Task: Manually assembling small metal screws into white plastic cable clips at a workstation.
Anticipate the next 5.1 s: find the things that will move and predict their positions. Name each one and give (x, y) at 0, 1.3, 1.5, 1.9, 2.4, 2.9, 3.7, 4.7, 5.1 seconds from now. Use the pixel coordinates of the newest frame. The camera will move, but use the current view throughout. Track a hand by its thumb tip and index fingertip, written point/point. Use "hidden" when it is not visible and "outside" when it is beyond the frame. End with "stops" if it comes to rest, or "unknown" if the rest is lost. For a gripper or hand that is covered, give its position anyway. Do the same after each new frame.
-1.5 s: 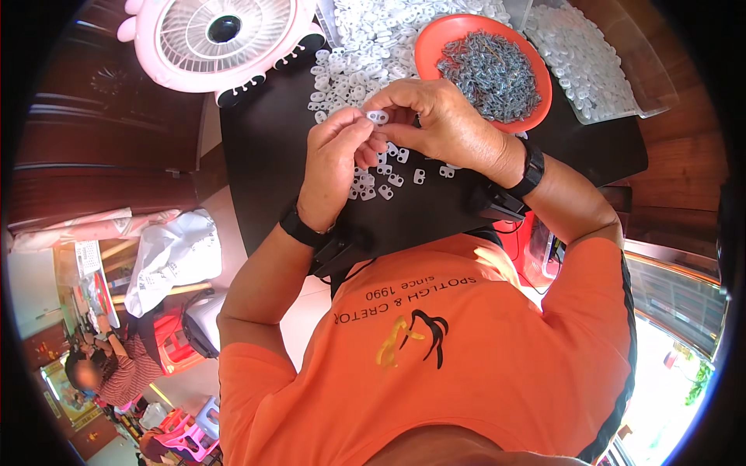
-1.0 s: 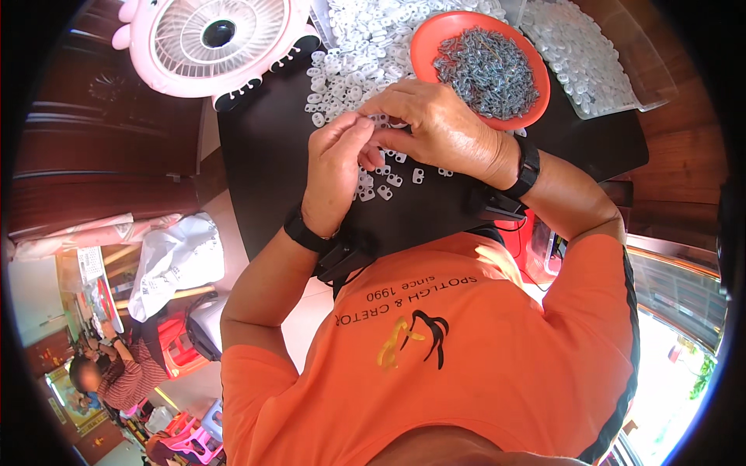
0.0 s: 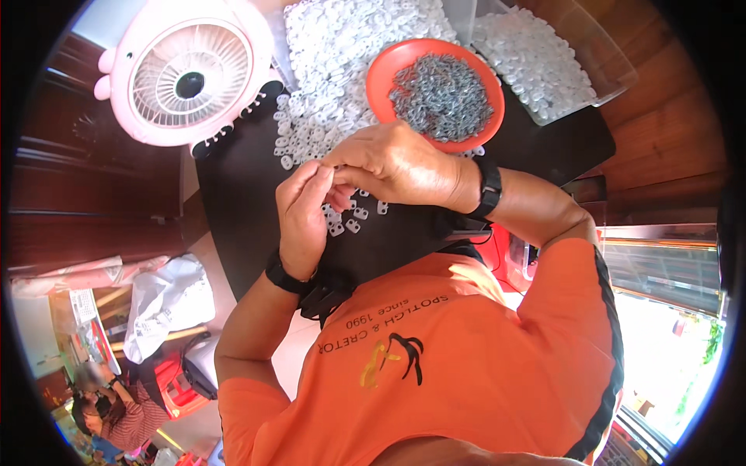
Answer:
white plastic clip base: hidden hidden hidden hidden hidden (338, 153) (318, 154) (322, 151) (331, 155)
left hand: (322, 167)/(344, 174) (307, 147)/(325, 151) (308, 146)/(326, 150) (310, 148)/(328, 151) (312, 149)/(329, 151) (326, 156)/(340, 165) (318, 154)/(325, 166) (324, 155)/(328, 163) (334, 159)/(337, 167)
right hand: (341, 178)/(331, 164) (384, 183)/(381, 175) (374, 184)/(371, 176) (367, 184)/(365, 175) (367, 185)/(363, 174) (347, 148)/(343, 145) (366, 157)/(363, 149) (359, 137)/(356, 129) (343, 134)/(336, 133)

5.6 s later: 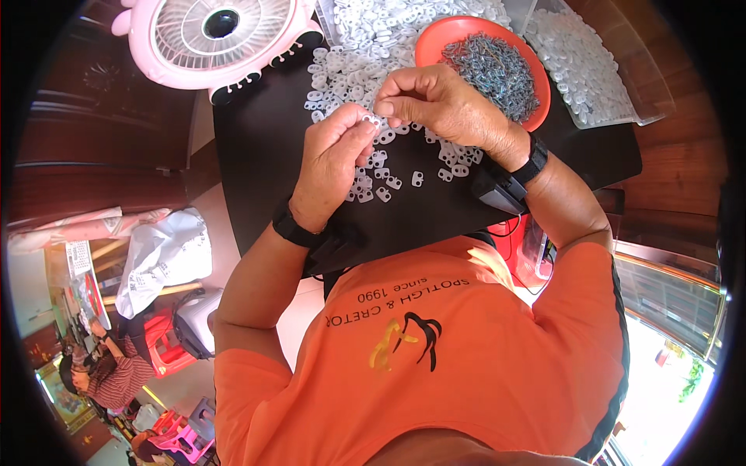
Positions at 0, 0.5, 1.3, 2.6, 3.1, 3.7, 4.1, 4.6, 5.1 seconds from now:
white plastic clip base: (372, 120) (375, 123) (376, 124) hidden (349, 106) (354, 112) (363, 116) stops
white oval clip cover: (386, 136) (386, 136) (386, 136) (386, 136) (386, 136) (379, 113) (375, 98) stops
left hand: (372, 123)/(376, 135) (373, 125)/(373, 139) (371, 125)/(373, 139) (348, 110)/(353, 125) (345, 106)/(352, 120) (352, 112)/(358, 125) (362, 121)/(365, 133) stops
right hand: (382, 109)/(380, 113) (380, 113)/(382, 117) (378, 113)/(383, 113) (398, 91)/(394, 82) (408, 118)/(399, 104) (401, 124)/(400, 117) (388, 95)/(388, 96) (383, 95)/(379, 104) (385, 96)/(383, 105)

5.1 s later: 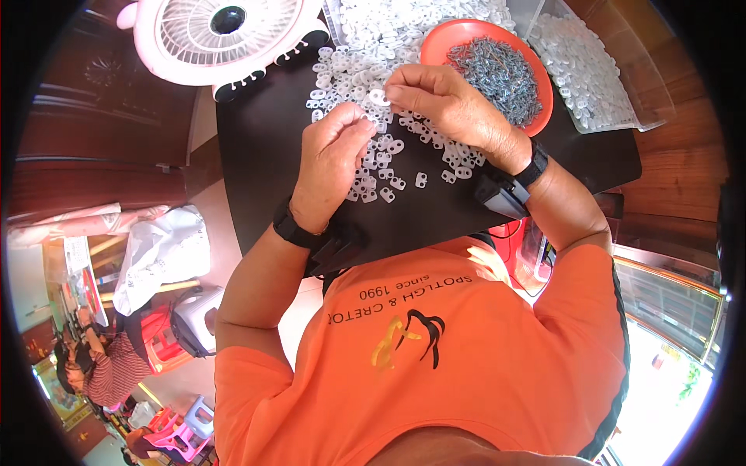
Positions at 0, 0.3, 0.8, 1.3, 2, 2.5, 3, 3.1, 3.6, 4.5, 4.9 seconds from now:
white plastic clip base: (372, 118) (374, 120) (375, 120) (375, 120) (371, 121) (376, 121) (381, 126) (382, 126) (410, 62) hidden hidden
white oval clip cover: (379, 98) (385, 98) (378, 105) (374, 112) (373, 117) (379, 119) (383, 123) (385, 123) (417, 60) hidden hidden
right hand: (390, 97)/(388, 105) (394, 91)/(384, 105) (389, 103)/(386, 112) (385, 113)/(386, 113) (382, 135)/(372, 107) (377, 137)/(371, 109) (383, 137)/(382, 122) (385, 138)/(380, 121) (424, 72)/(421, 48) (390, 153)/(386, 145) (382, 113)/(379, 104)

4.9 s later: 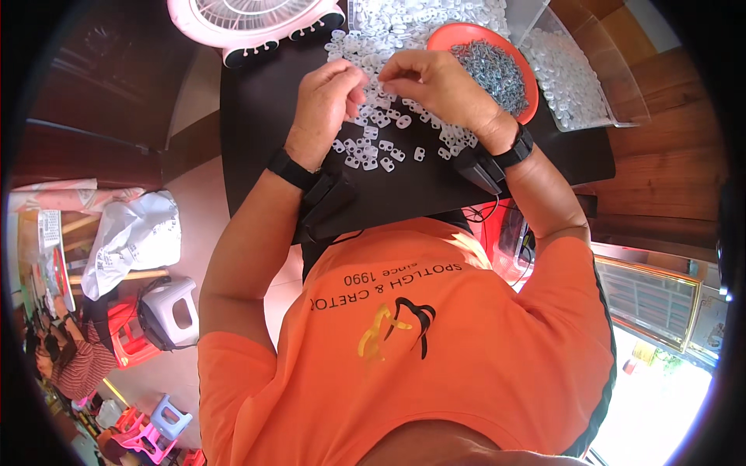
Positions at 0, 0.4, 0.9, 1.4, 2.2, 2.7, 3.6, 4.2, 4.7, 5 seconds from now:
orange bowl of screws: (484, 75) (484, 75) (484, 75) (484, 75) (484, 75) (484, 75) (491, 76) (471, 66) stops
left hand: (354, 67)/(365, 83) (369, 81)/(379, 98) (366, 82)/(371, 100) (369, 87)/(373, 104) (367, 86)/(371, 103) (379, 90)/(385, 105) (372, 84)/(377, 100) stops
right hand: (388, 93)/(386, 85) (382, 87)/(376, 75) (442, 55)/(444, 51) (460, 53)/(463, 56) (450, 40)/(456, 47) (393, 62)/(392, 80) (437, 82)/(457, 75) (468, 118)/(465, 108) (443, 65)/(441, 59) (445, 61)/(444, 61)

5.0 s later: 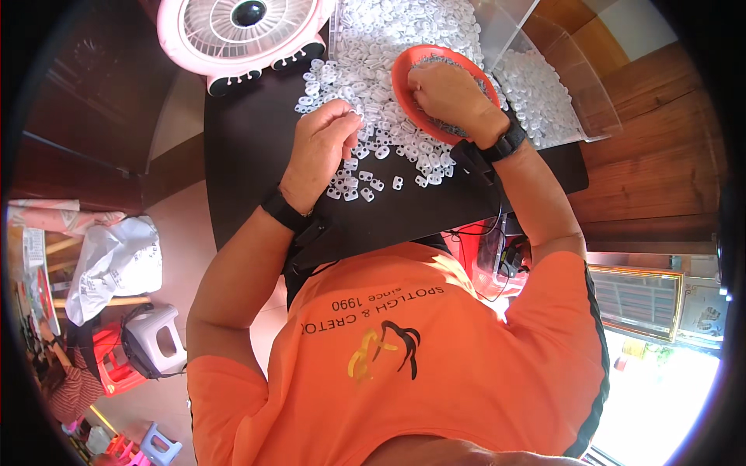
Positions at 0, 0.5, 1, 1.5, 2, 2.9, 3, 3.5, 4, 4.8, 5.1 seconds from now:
white plastic clip base: (357, 113) (357, 113) (356, 115) (355, 119) (363, 130) (368, 141) (364, 137) (337, 111) (358, 125) (352, 123) (352, 123)
white oval clip cover: (382, 151) (382, 151) (382, 151) (382, 151) (382, 151) (382, 151) (382, 151) (376, 159) (360, 114) stops
small metal screw: hidden hidden (373, 95) (361, 104) (363, 118) (367, 131) (364, 126) hidden hidden hidden hidden
left hand: (356, 117)/(358, 130) (353, 116)/(357, 129) (354, 115)/(359, 130) (352, 119)/(356, 132) (359, 132)/(358, 143) (364, 142)/(361, 151) (361, 138)/(359, 149) (334, 110)/(336, 126) (353, 123)/(356, 139) stops
right hand: (419, 87)/(419, 88) (437, 85)/(440, 82) (385, 97)/(375, 91) (371, 112)/(359, 103) (374, 124)/(362, 113) (373, 134)/(375, 125) (373, 131)/(372, 121) (386, 159)/(382, 150) (368, 114)/(360, 113) (368, 101)/(360, 98) (364, 113)/(358, 105)

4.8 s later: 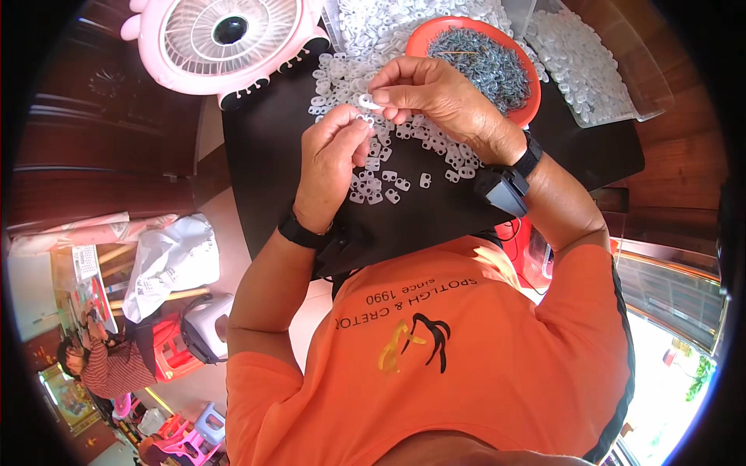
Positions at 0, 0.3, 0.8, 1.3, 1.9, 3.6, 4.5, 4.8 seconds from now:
white oval clip cover: (369, 101) (367, 107) (365, 111) (369, 115) (362, 114) hidden hidden hidden
left hand: (363, 121)/(371, 134) (362, 121)/(369, 136) (359, 117)/(371, 127) (361, 115)/(374, 128) (354, 113)/(364, 126) (294, 86)/(309, 95) (338, 65)/(351, 72) (357, 92)/(375, 105)
right hand: (378, 94)/(371, 91) (375, 108)/(369, 100) (372, 130)/(368, 107) (370, 132)/(361, 108) (367, 135)/(354, 106) (396, 121)/(385, 100) (390, 85)/(394, 79) (376, 76)/(374, 79)

